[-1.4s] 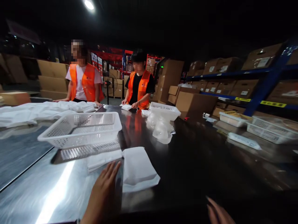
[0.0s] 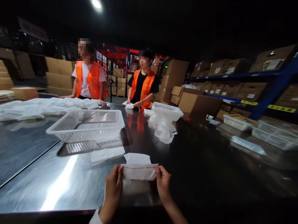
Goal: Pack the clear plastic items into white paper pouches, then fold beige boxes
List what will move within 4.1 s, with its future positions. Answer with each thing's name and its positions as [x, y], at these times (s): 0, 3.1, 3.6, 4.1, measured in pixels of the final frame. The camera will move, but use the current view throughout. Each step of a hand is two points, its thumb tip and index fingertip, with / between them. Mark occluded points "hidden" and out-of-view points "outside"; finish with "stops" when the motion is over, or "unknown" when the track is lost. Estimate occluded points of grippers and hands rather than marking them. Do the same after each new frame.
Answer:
white paper pouch: [107, 154] [107, 154] [108, 146] [103, 143]
clear plastic cup-shaped item: hidden [165, 131] [161, 133] [157, 135]
right hand: [156, 165]/[156, 177] [167, 140]/[163, 135] unknown

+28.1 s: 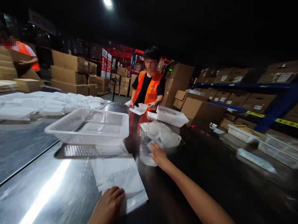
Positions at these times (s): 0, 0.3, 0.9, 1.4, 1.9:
clear plastic cup-shaped item: [148, 157] [143, 153] [127, 214] [132, 201] [134, 190]
left hand: [114, 202]/[126, 196] [106, 197]/[117, 193] [108, 196]/[120, 183] [113, 202]/[129, 181] [117, 197]/[131, 178]
right hand: [150, 154]/[147, 145] [139, 159]/[140, 156] unknown

